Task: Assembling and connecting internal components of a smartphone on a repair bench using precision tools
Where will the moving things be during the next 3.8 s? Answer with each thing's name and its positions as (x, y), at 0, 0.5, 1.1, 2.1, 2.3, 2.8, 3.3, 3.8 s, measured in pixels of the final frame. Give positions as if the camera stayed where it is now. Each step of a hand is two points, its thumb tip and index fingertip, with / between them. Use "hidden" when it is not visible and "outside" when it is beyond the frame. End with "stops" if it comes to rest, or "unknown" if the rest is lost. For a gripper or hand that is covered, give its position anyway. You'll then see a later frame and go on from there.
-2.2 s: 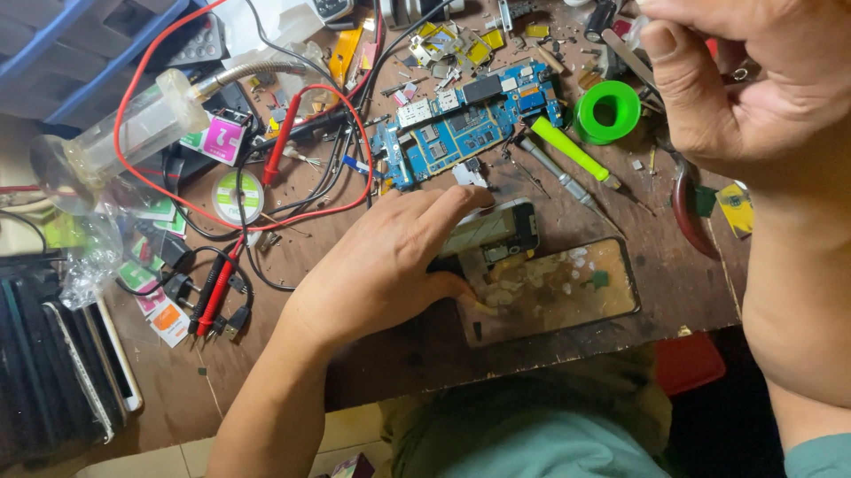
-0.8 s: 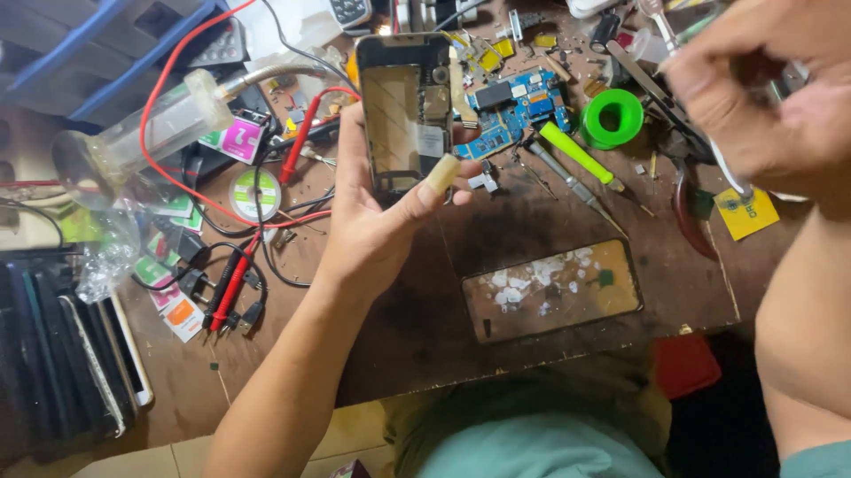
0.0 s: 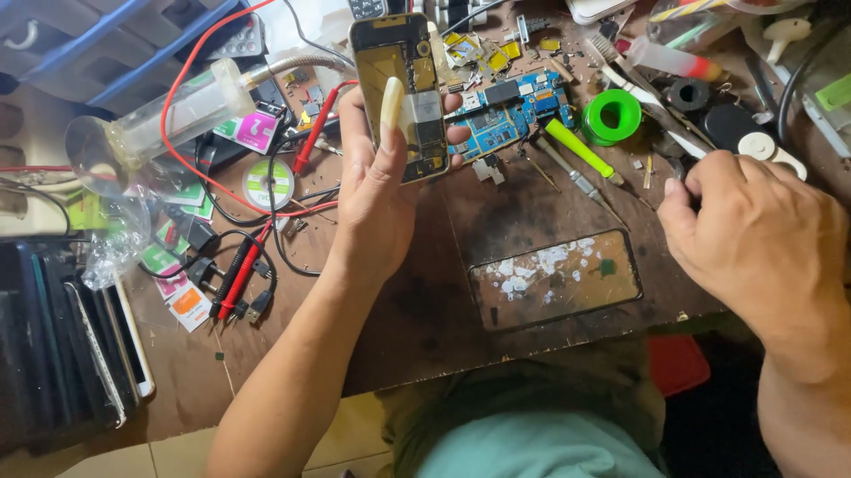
opened smartphone with exposed internals: (400, 98) (403, 100) (400, 100) (405, 104) (401, 104) (417, 100) (431, 93) (455, 107)
thin metal precision screwdriver: hidden hidden hidden hidden hidden (683, 54) (641, 76) hidden
left hand: (393, 130)/(398, 88) (397, 130)/(402, 92) (395, 128)/(401, 91) (401, 128)/(408, 94) (397, 126)/(404, 95) (412, 125)/(414, 91) (416, 126)/(416, 85) (465, 140)/(428, 72)
right hand: (678, 184)/(707, 199) (698, 184)/(726, 200) (670, 119)/(655, 115) (675, 89)/(677, 120) (663, 91)/(671, 100) (687, 59)/(692, 53) (597, 62)/(602, 75) (532, 84)/(550, 83)

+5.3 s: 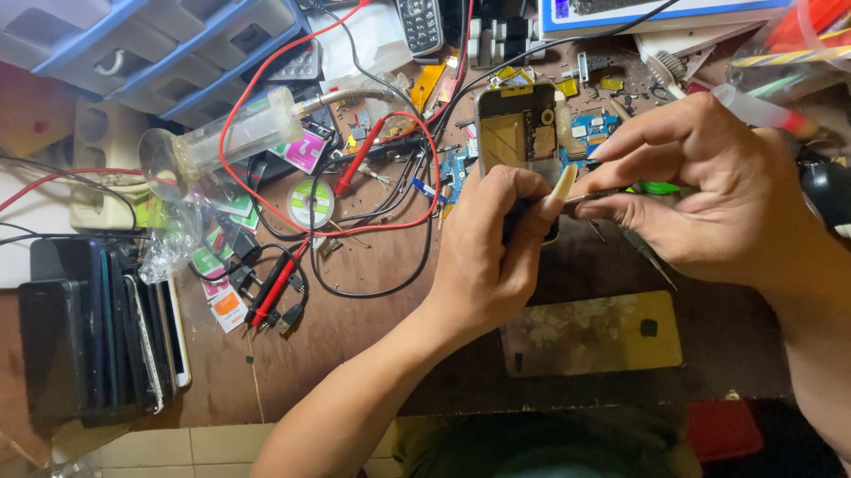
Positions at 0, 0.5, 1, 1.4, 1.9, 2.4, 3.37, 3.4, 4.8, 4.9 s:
opened smartphone with exposed internals: (519, 153) (507, 154) (467, 145) (488, 156) (550, 181) (576, 201) (469, 153) (467, 152) (508, 167) (512, 171)
thin metal precision screwdriver: (592, 197) (567, 186) (529, 154) (559, 181) (769, 89) (751, 91) (538, 119) (535, 117) (586, 144) (589, 141)
left hand: (548, 201)/(539, 207) (541, 195)/(531, 206) (492, 172)/(499, 185) (518, 189)/(519, 199) (582, 251)/(580, 246) (585, 264)/(608, 255) (505, 175)/(457, 115) (499, 168)/(457, 116) (489, 163)/(502, 130) (495, 166)/(509, 134)
right hand: (583, 215)/(617, 147) (585, 189)/(569, 170) (682, 88)/(723, 119) (572, 210)/(595, 132) (805, 110)/(761, 105) (772, 105)/(756, 95) (571, 110)/(559, 109) (569, 106)/(559, 108) (562, 144)/(589, 137) (566, 139)/(591, 138)

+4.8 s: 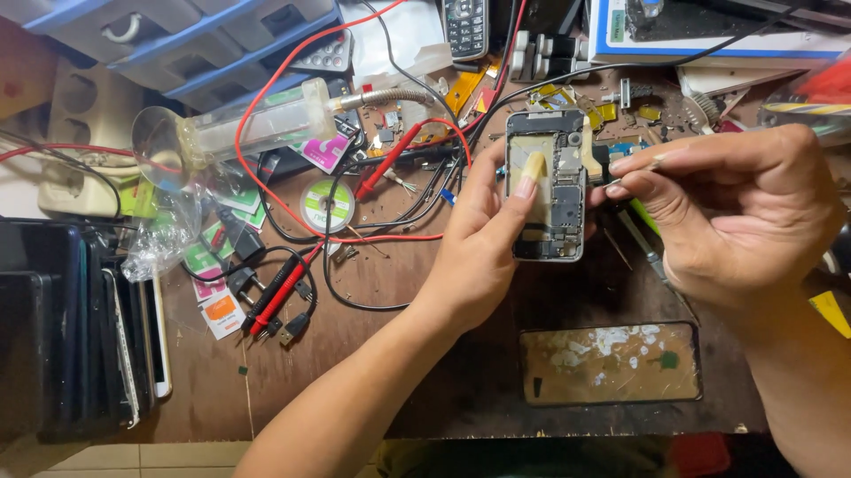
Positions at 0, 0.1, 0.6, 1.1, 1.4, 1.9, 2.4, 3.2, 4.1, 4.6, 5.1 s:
opened smartphone with exposed internals: (547, 186) (551, 190) (566, 207) (570, 223) (576, 223) (575, 221) (574, 220) (572, 216) (558, 232) stops
thin metal precision screwdriver: (636, 171) (638, 168) (637, 167) (634, 173) (629, 168) (633, 166) (628, 165) (614, 168) (589, 182) stops
left hand: (532, 181)/(541, 146) (538, 184)/(549, 152) (553, 198)/(563, 159) (554, 204)/(574, 176) (559, 206)/(579, 177) (560, 208)/(576, 168) (562, 210)/(575, 164) (566, 215)/(563, 165) (552, 220)/(569, 180) stops
right hand: (610, 168)/(639, 164) (614, 164)/(641, 165) (626, 162)/(660, 159) (616, 171)/(637, 172) (618, 168)/(647, 168) (626, 162)/(655, 165) (623, 156)/(645, 164) (608, 163)/(655, 165) (588, 173)/(626, 181) (583, 169)/(618, 221) (589, 174)/(607, 192)

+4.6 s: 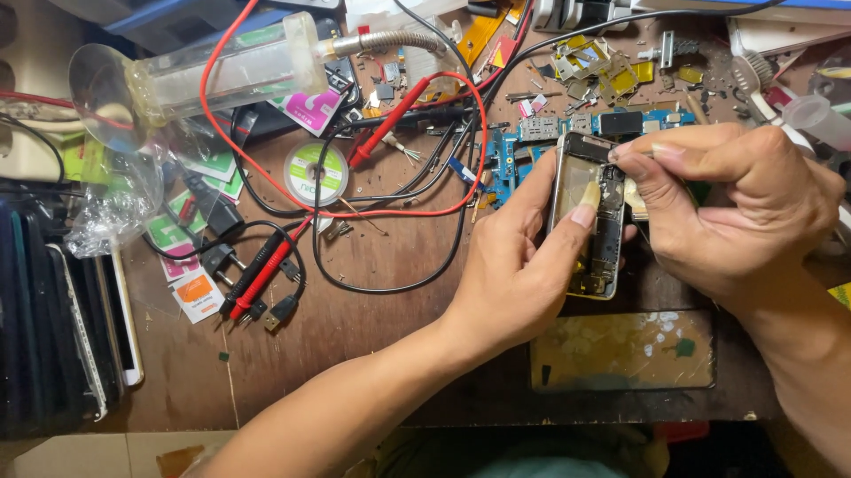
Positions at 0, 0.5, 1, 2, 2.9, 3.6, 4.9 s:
thin metal precision screwdriver: (622, 158) (620, 158) (634, 151) (654, 145) (645, 152) stops
left hand: (587, 205)/(601, 160) (586, 203)/(603, 159) (591, 199)/(609, 157) (601, 199)/(617, 155) (603, 199)/(617, 153) (597, 200)/(602, 143) (602, 201)/(616, 149)
right hand: (619, 140)/(654, 201) (627, 146)/(643, 168) (629, 154)/(697, 156) (642, 148)/(704, 154) (626, 151)/(680, 164) (636, 139)/(677, 161) (636, 136)/(683, 150)

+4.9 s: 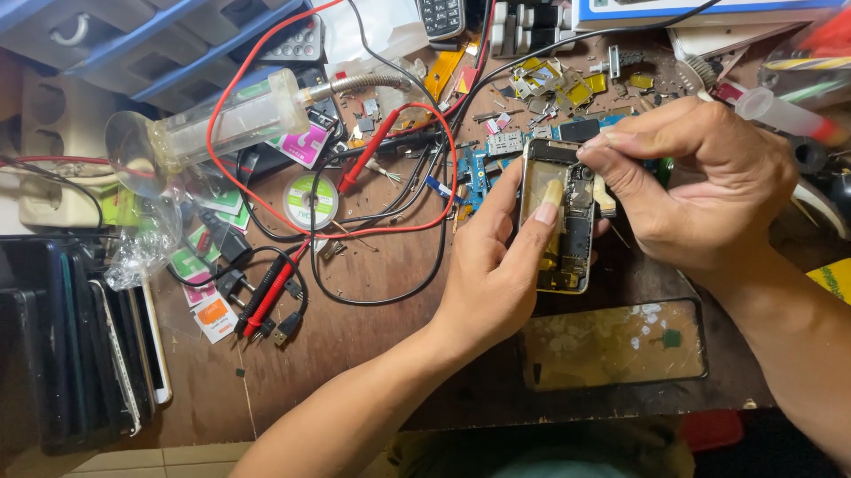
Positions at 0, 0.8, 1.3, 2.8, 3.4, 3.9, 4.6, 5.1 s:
opened smartphone with exposed internals: (558, 216) (558, 215) (558, 216) (556, 214) (556, 213) (556, 213) (472, 171) (480, 178)
thin metal precision screwdriver: (588, 154) (594, 153) (584, 159) (588, 153) (582, 155) (588, 150) (546, 197) (545, 198)
left hand: (555, 202)/(567, 155) (551, 200)/(566, 157) (552, 201)/(566, 157) (551, 197)/(566, 159) (549, 198)/(565, 157) (549, 197)/(564, 157) (467, 168)/(452, 124) (483, 170)/(470, 131)
right hand: (584, 142)/(626, 151) (582, 154)/(633, 157) (588, 146)/(624, 153) (578, 153)/(618, 151) (574, 149)/(605, 144) (597, 129)/(628, 125) (583, 187)/(568, 182) (596, 188)/(578, 194)

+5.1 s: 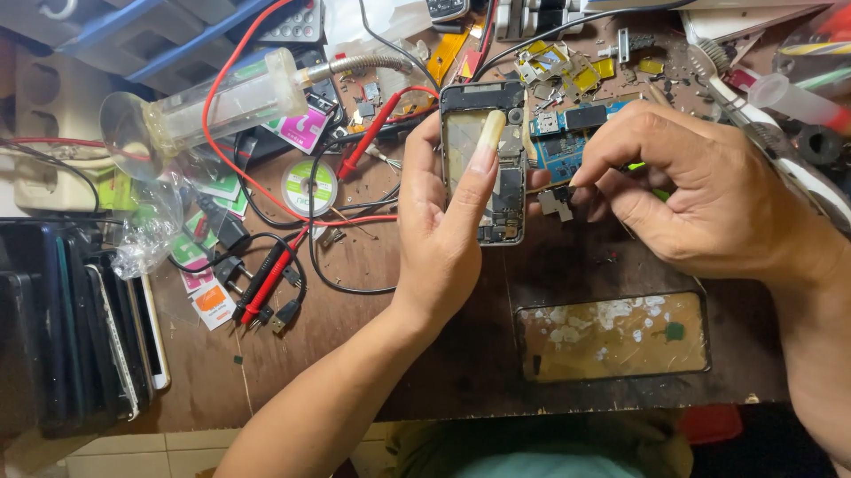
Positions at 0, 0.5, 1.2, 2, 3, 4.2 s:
opened smartphone with exposed internals: (483, 165) (515, 187) (549, 216) (554, 211) (544, 195) (537, 191)
thin metal precision screwdriver: (549, 187) (579, 177) (612, 178) (644, 116) hidden hidden
left hand: (486, 157)/(473, 117) (503, 154)/(522, 159) (533, 182)/(566, 186) (544, 190)/(565, 177) (574, 233)/(549, 168) (548, 219)/(538, 162)
right hand: (602, 177)/(583, 182) (591, 185)/(594, 154) (601, 186)/(618, 150) (651, 104)/(706, 59) (656, 144)/(681, 95) (698, 186)/(716, 176)

